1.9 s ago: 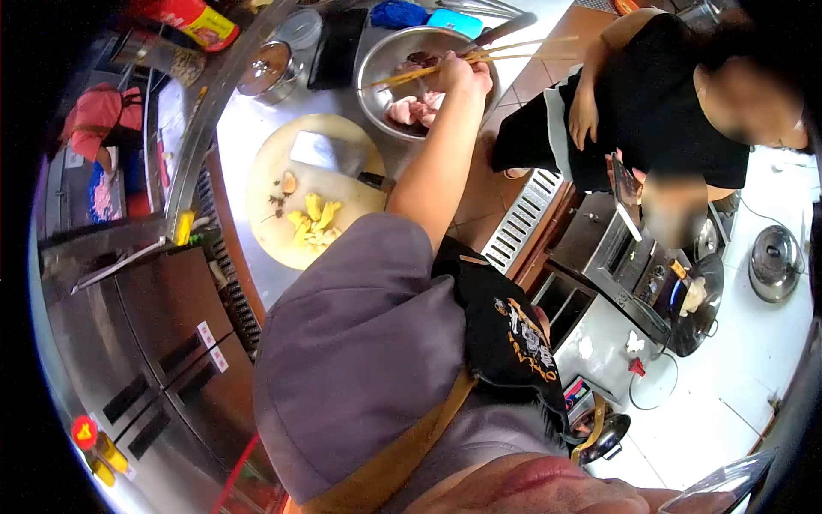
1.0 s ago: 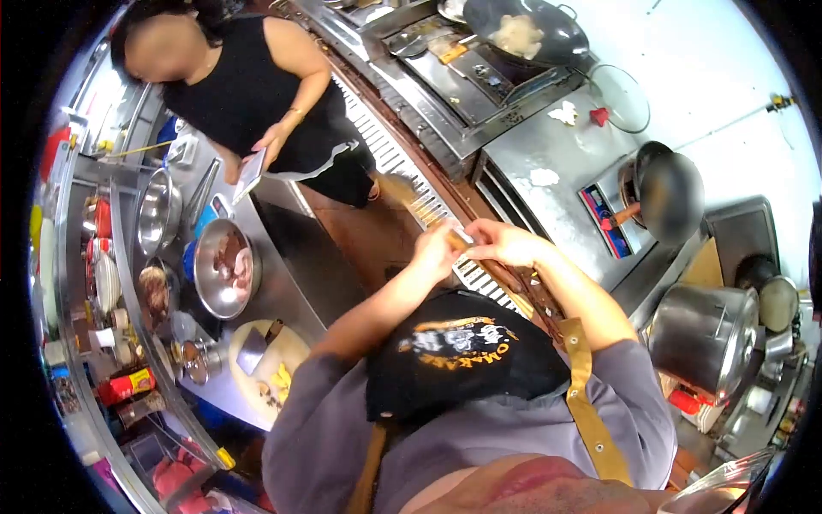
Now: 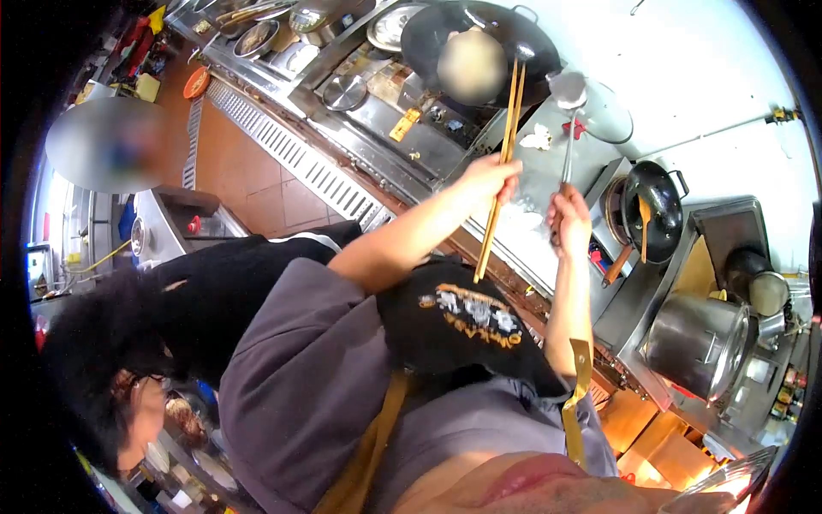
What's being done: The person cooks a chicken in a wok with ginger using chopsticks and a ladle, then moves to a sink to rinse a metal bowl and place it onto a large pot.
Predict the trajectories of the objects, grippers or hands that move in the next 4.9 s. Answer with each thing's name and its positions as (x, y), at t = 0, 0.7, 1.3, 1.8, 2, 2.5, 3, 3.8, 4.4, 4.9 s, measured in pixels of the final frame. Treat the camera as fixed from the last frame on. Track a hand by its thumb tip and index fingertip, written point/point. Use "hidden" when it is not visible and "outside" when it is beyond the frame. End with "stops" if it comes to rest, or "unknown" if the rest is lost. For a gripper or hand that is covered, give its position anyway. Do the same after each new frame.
long wooden chopsticks: (502, 164) (403, 74) (421, 59) (441, 67) (435, 69) (414, 74) (401, 61) (422, 84) (404, 77) (372, 55)
metal ladle with wooden handle: (569, 152) (507, 80) (507, 78) (515, 66) (507, 63) (479, 67) (506, 85) (501, 83) (510, 94) (473, 83)
whole chicken: (470, 62) (470, 62) (480, 61) (486, 61) (481, 58) (468, 58) (480, 57) (470, 56) (466, 49) (451, 39)
left hand: (520, 165)/(516, 172) (406, 81)/(396, 86) (415, 71)/(410, 75) (438, 75)/(437, 75) (432, 76)/(433, 76) (413, 76)/(412, 78) (393, 71)/(397, 74) (420, 96)/(424, 100) (399, 89)/(406, 91) (363, 67)/(369, 70)
right hand: (558, 196)/(556, 187) (511, 94)/(513, 98) (509, 96)/(511, 101) (518, 89)/(516, 87) (510, 90)/(509, 88) (479, 98)/(480, 97) (503, 122)/(517, 105) (492, 122)/(510, 105) (528, 152)/(536, 135) (455, 127)/(480, 117)

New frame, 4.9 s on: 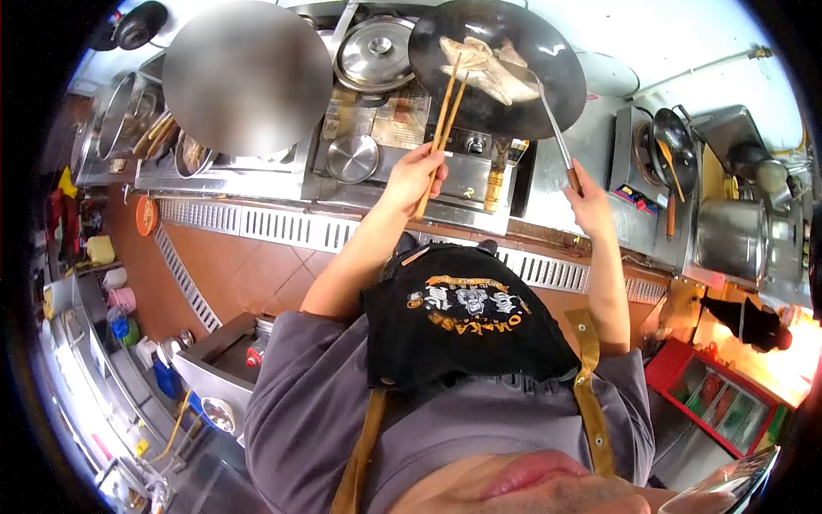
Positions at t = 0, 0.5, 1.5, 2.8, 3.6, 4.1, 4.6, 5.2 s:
long wooden chopsticks: (441, 134) (387, 156) (366, 209) (334, 194) (422, 77) (411, 73) (363, 93) (426, 121)
metal ladle with wooden handle: (557, 132) (565, 148) (583, 106) (552, 86) (596, 130) (567, 145) (545, 163) (494, 172)
whole chicken: (488, 71) (485, 73) (496, 76) (485, 84) (501, 87) (484, 75) (492, 75) (492, 75)
left hand: (441, 154)/(447, 155) (386, 194)/(396, 190) (375, 250)/(380, 240) (343, 243)/(349, 233) (400, 98)/(394, 95) (392, 94)/(377, 95) (354, 140)/(352, 146) (406, 181)/(403, 183)
right hand: (567, 192)/(576, 167) (573, 211)/(581, 184) (595, 143)/(596, 119) (586, 119)/(576, 101) (635, 166)/(629, 155) (595, 200)/(596, 177) (542, 231)/(558, 211) (465, 224)/(462, 217)

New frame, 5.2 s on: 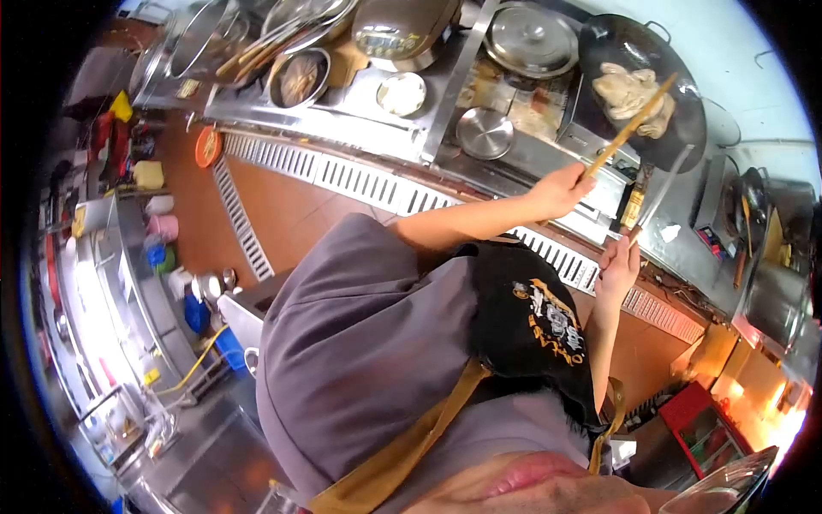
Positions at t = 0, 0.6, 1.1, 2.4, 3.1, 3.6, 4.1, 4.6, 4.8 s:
long wooden chopsticks: (623, 135) (607, 178) (632, 318) (550, 420) (458, 417) (444, 417) stops
metal ladle with wooden handle: (658, 199) (654, 257) (607, 400) (498, 490) (477, 455) (466, 449) stops
left hand: (592, 183)/(580, 181) (592, 253)/(587, 249) (606, 344)/(599, 341) (535, 449)/(531, 443) (493, 446)/(492, 439) (503, 463)/(500, 446) (622, 420)/(618, 415) (625, 389)/(621, 386) (621, 403)/(618, 400)
right hand: (625, 237)/(621, 229) (614, 302)/(614, 293) (577, 398)/(571, 391) (487, 484)/(487, 477) (481, 453)/(478, 446) (473, 478)/(466, 478) (539, 486)/(536, 488) (550, 481)/(546, 483) (546, 480)/(543, 482)

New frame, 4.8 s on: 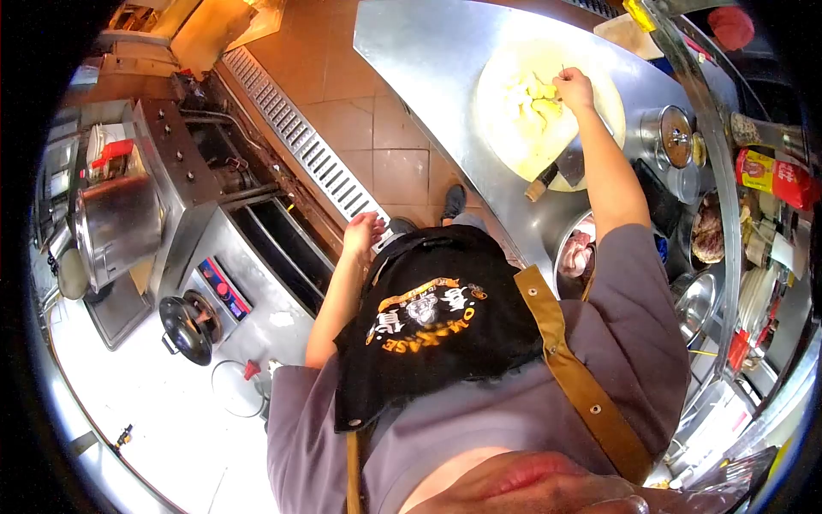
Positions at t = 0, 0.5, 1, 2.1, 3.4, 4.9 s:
long wooden chopsticks: (585, 280) (585, 280) (585, 280) (585, 280) (531, 277) (579, 155)
pile of ginger slices: (537, 99) (537, 99) (537, 99) (537, 99) (548, 115) (542, 110)
star anise and dried spices: (560, 80) (536, 95) (540, 95) (563, 147) (571, 131) hidden
left hand: (374, 213)/(378, 214) (393, 196)/(396, 201) (372, 229)/(374, 231) (387, 254)/(388, 255) (547, 138)/(567, 107) (548, 105)/(552, 100)
right hand: (553, 79)/(560, 74) (540, 102)/(544, 92) (540, 95)/(553, 78) (609, 347)/(612, 343) (478, 301)/(488, 298) (546, 115)/(558, 111)

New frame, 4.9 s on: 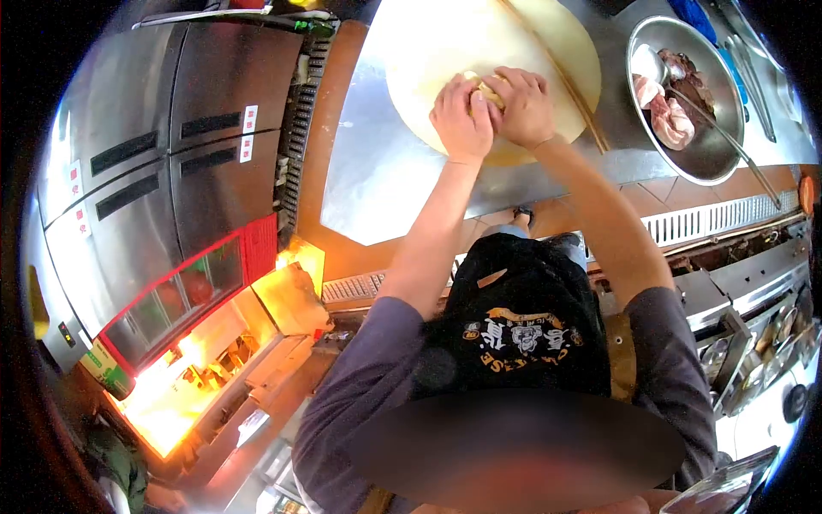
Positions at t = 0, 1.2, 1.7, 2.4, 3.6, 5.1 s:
long wooden chopsticks: (554, 67) (554, 67) (554, 67) (554, 67) (554, 67) (605, 91)
pile of ginger slices: (485, 93) (706, 339) (649, 452) hidden hidden hidden
small handful of garlic pieces: hidden hidden hidden hidden (426, 105) (518, 194)
left hand: (479, 96)/(473, 85) (720, 383)/(722, 382) (667, 463)/(662, 466) (598, 222)/(598, 218) (420, 91)/(440, 88) (539, 174)/(547, 179)
right hand: (493, 97)/(490, 79) (716, 383)/(722, 375) (653, 470)/(657, 464) (701, 324)/(702, 315) (421, 113)/(419, 102) (620, 186)/(630, 156)

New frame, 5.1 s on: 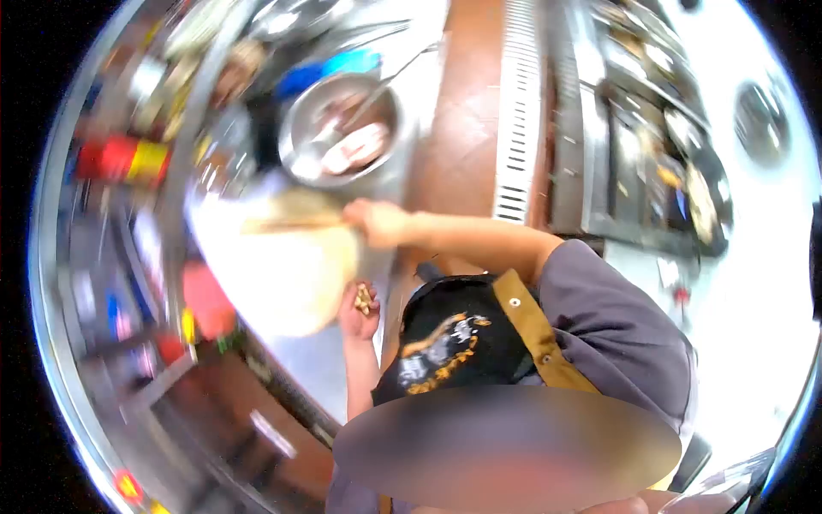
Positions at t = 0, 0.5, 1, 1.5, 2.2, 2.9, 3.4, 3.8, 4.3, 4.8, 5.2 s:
long wooden chopsticks: (306, 221) (730, 307) (733, 281) (721, 262) (721, 248) (733, 256) (727, 257) (722, 256) (740, 239) (740, 240) (720, 247)
small handful of garlic pieces: (365, 301) (664, 198) (717, 222) hidden hidden hidden hidden hidden hidden hidden hidden
left hand: (350, 284)/(356, 280) (676, 191)/(677, 195) (710, 182)/(702, 177) (486, 215)/(482, 221) (487, 188)/(487, 192) (511, 181)/(511, 185) (498, 208)/(495, 211) (514, 192)/(511, 192) (511, 194)/(508, 198) (514, 196)/(510, 201) (711, 238)/(701, 239)
right hand: (366, 232)/(348, 218) (697, 331)/(702, 324) (734, 315)/(732, 308) (711, 292)/(712, 287) (724, 280)/(722, 278) (730, 290)/(727, 290) (721, 286)/(719, 286) (712, 284)/(710, 280) (731, 266)/(730, 261) (743, 268)/(743, 266) (714, 266)/(713, 267)

